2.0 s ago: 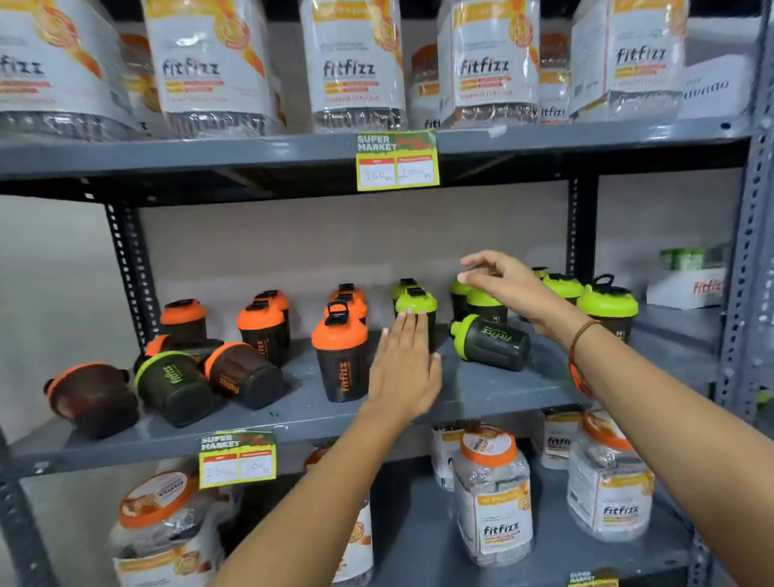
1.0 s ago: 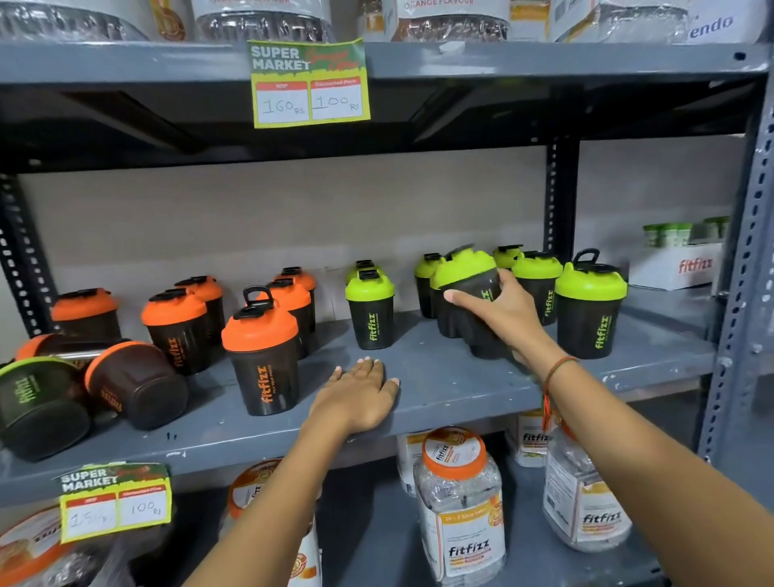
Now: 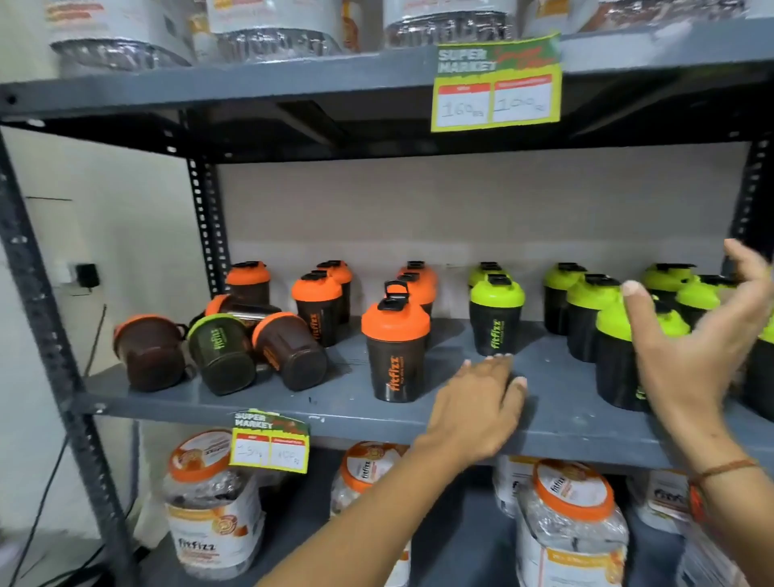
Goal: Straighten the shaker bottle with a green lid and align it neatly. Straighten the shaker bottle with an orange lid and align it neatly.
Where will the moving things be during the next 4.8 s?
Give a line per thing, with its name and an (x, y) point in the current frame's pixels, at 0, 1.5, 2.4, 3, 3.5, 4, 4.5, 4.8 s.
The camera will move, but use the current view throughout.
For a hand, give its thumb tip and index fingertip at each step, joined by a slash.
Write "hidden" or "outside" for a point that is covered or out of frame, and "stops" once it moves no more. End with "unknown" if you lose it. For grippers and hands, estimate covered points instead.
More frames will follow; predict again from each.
green-lidded black shaker bottle: (223, 353) (226, 352) (203, 322) (420, 239) (485, 346) (471, 344) stops
left hand: (517, 380)/(507, 359) (151, 373)/(158, 373) (158, 370)/(166, 356) (155, 370)/(162, 365) (155, 370)/(164, 362) (152, 369)/(160, 357) (157, 369)/(162, 350) (159, 369)/(165, 351)
right hand: (644, 283)/(728, 247) (197, 324)/(244, 310) (167, 314)/(214, 292) (402, 219)/(483, 180) (464, 333)/(524, 307) (312, 187)/(342, 151) (232, 321)/(229, 291) (228, 330)/(226, 291)

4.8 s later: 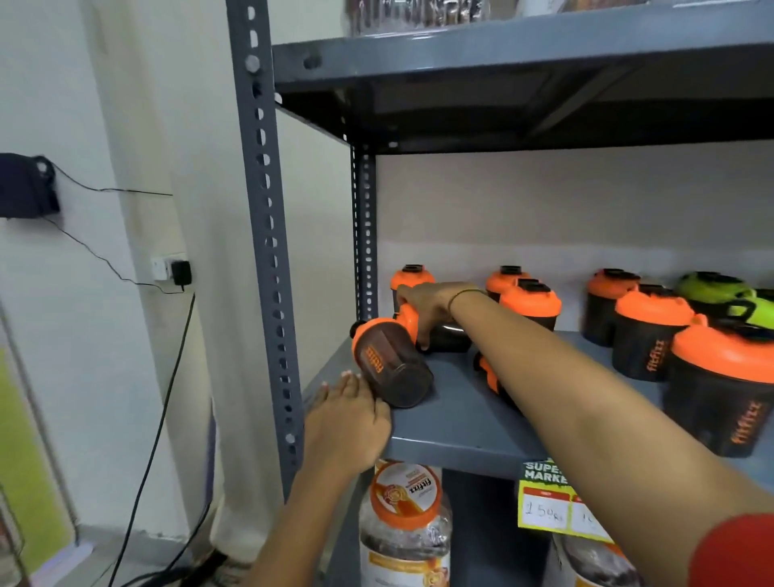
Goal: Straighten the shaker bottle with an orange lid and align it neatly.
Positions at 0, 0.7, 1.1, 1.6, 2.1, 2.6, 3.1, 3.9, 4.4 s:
orange-lidded black shaker bottle: (433, 329) (423, 313) (434, 324) stops
orange-lidded black shaker bottle: (493, 375) (493, 375) (493, 375) (533, 377) (565, 358) (582, 387) stops
orange-lidded black shaker bottle: (392, 361) (392, 361) (392, 361) (392, 361) (392, 361) (392, 361) (391, 361) (422, 329) (426, 357)
right hand: (421, 345)/(401, 299) (399, 311)/(441, 284) (426, 275)/(465, 227) (504, 407)/(541, 353) (533, 357)/(556, 308) (570, 325)/(624, 282) (359, 333)/(414, 331) (410, 350)/(420, 306) (415, 372)/(440, 316)

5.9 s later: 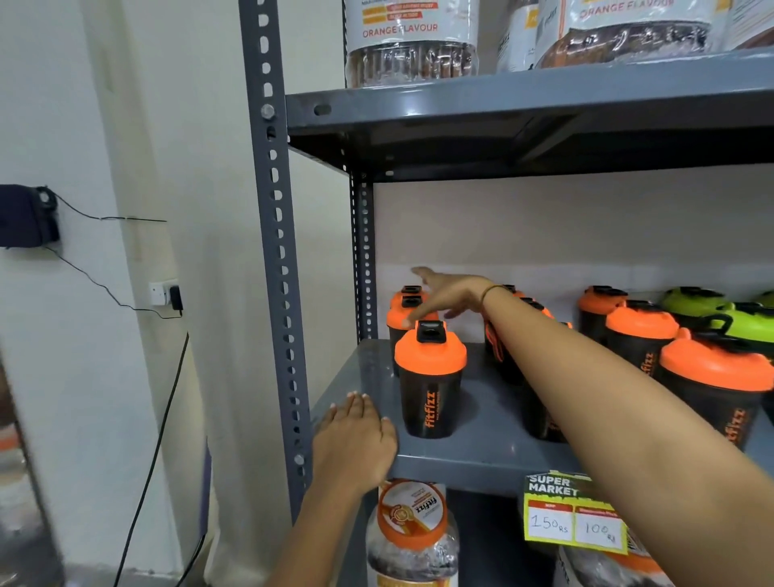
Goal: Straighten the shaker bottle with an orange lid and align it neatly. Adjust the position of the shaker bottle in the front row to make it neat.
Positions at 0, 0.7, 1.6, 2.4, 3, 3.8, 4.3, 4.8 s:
green-lidded black shaker bottle: (750, 334) (750, 334) (750, 334) (750, 334) outside outside outside outside
orange-lidded black shaker bottle: (543, 409) (569, 387) (562, 389) (553, 386) stops
orange-lidded black shaker bottle: (431, 379) (426, 375) (417, 376) stops
orange-lidded shaker bottle with raised loop: (716, 385) (716, 385) (716, 385) (716, 385) (724, 395) (719, 398) (722, 394) (734, 400)
left hand: (384, 414)/(367, 390) (454, 433)/(408, 379) (452, 430)/(418, 397) (771, 488)/(688, 402) outside/(690, 402) outside/(680, 402) outside/(672, 397) outside
right hand: (405, 320)/(411, 270) (535, 407)/(572, 348) (542, 430)/(556, 371) outside outside outside outside outside

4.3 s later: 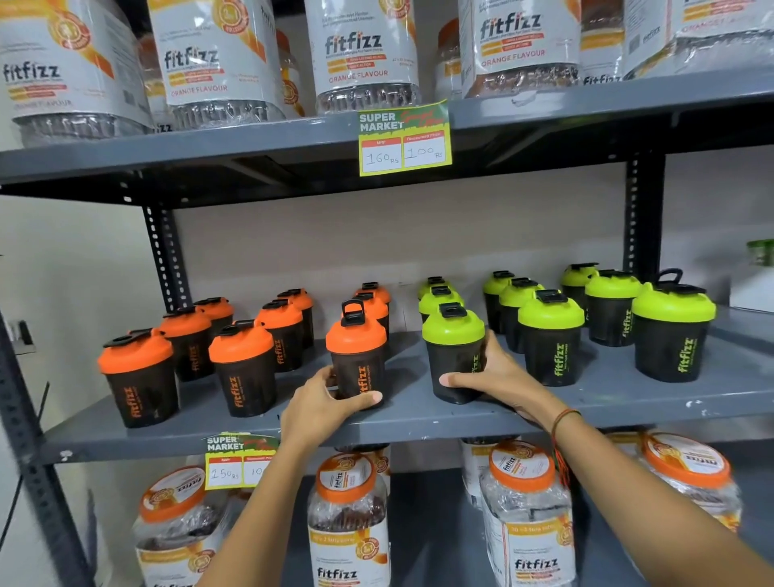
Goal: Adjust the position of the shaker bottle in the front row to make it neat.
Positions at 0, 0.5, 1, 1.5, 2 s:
left hand: (379, 392)/(341, 364) (596, 397)/(550, 334) (585, 366)/(534, 341) (598, 362)/(545, 350) (602, 361)/(544, 348)
right hand: (439, 381)/(461, 330) (620, 324)/(663, 300) (647, 365)/(688, 330) stops

